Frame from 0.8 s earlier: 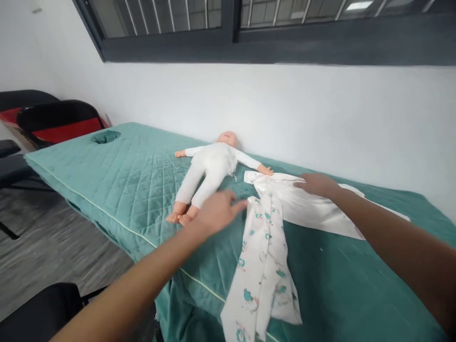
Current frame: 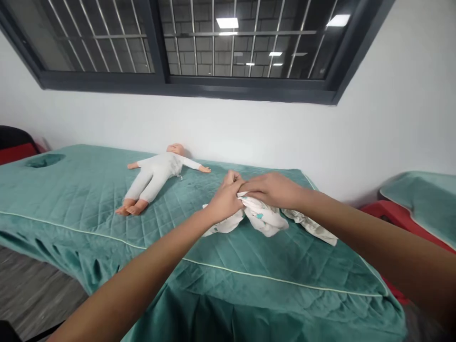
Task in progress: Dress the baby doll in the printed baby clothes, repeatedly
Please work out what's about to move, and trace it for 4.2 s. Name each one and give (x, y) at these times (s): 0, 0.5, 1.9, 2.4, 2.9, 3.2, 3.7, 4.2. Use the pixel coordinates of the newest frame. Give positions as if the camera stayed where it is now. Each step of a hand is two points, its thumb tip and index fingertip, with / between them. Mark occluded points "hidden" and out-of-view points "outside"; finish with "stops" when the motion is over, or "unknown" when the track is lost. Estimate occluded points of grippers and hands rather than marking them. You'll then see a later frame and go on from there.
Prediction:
white baby pants with teal print: (264, 216) (264, 201) outside outside outside outside outside outside
white baby shirt: (228, 220) (276, 219) hidden hidden hidden hidden hidden hidden
left hand: (248, 197)/(250, 189) (240, 181)/(243, 172) outside outside outside outside outside outside
right hand: (247, 194)/(238, 197) (264, 208)/(259, 188) (234, 222)/(232, 215) (232, 225)/(231, 217) (231, 227)/(230, 220) (232, 228)/(230, 221) stops

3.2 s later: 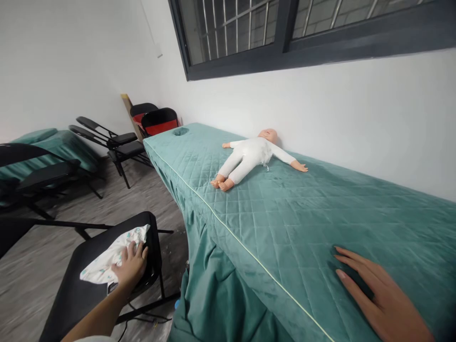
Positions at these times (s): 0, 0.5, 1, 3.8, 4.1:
left hand: (143, 251)/(142, 242) (123, 254)/(122, 241) (119, 257)/(125, 243) (291, 234)/(291, 221) (353, 247)/(338, 213)

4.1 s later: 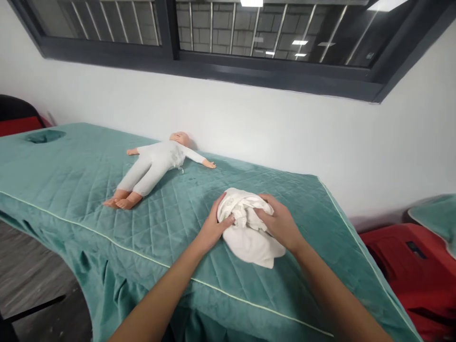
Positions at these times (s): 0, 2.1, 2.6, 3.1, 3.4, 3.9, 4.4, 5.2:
cream printed baby jacket: (246, 226) (237, 228) (237, 229) (256, 192) (254, 212) (239, 221) (245, 211) (246, 199)
left hand: (238, 216)/(231, 194) (217, 204)/(220, 200) (250, 198)/(260, 199) (205, 154)/(219, 153) (210, 169)/(208, 172) (231, 199)/(235, 198) (237, 188)/(234, 177) (238, 182)/(234, 175)
right hand: (262, 206)/(257, 198) (337, 260)/(334, 243) (254, 199)/(244, 182) (321, 178)/(294, 167) (327, 191)/(315, 186) (250, 202)/(248, 198) (256, 194)/(265, 183) (254, 189)/(262, 184)

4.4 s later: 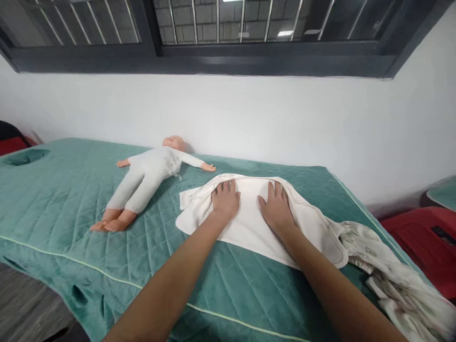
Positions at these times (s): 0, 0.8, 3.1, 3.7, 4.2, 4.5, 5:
baby doll: (153, 166) (153, 166) (196, 161) (251, 189) (258, 197) stops
cream printed baby jacket: (251, 217) (251, 202) (236, 198) (236, 198) (222, 204) (223, 203) (222, 200)
left hand: (239, 191)/(234, 179) (239, 184)/(234, 176) (167, 155)/(186, 160) (230, 187)/(237, 187) (228, 186)/(224, 188) (217, 183)/(214, 181) (212, 174)/(212, 179)
right hand: (261, 195)/(270, 181) (257, 189)/(266, 182) (199, 125)/(209, 134) (259, 159)/(265, 154) (224, 178)/(223, 173) (228, 175)/(230, 173) (232, 171)/(231, 167)

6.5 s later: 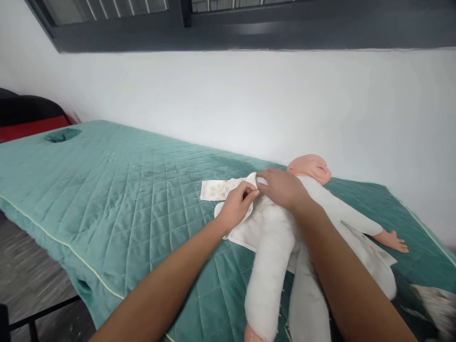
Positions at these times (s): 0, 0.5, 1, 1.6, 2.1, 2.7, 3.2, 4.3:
baby doll: (289, 220) (295, 218) (294, 215) (289, 208) (274, 212) (271, 210) (273, 209) (271, 200)
cream printed baby jacket: (246, 223) (249, 224) (248, 217) (249, 215) (257, 188) (262, 202) (273, 208) (265, 197)
left hand: (256, 191)/(255, 194) (260, 188)/(251, 183) (268, 179)/(264, 180) (283, 176)/(279, 183) (303, 197)/(303, 198) (260, 236)/(259, 226) (282, 213)/(279, 215) (345, 219)/(345, 218)
right hand: (259, 182)/(259, 182) (337, 198)/(334, 198) (337, 205)/(336, 212) (325, 199)/(321, 201) (300, 201)/(298, 193) (296, 200)/(296, 192) (298, 200)/(296, 192) (305, 210)/(294, 196)

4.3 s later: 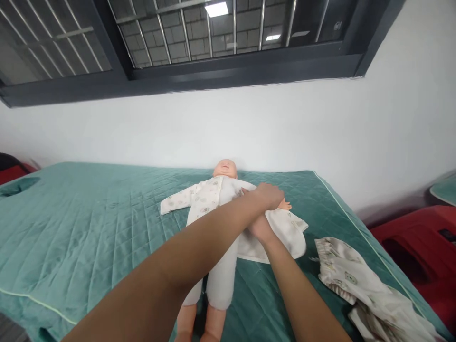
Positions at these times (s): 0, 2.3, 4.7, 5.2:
baby doll: (217, 201) hidden (222, 210) (222, 210)
cream printed baby jacket: (208, 199) (240, 215) (221, 207) (221, 207)
right hand: (237, 202)/(232, 193) (245, 203)/(245, 186) unknown

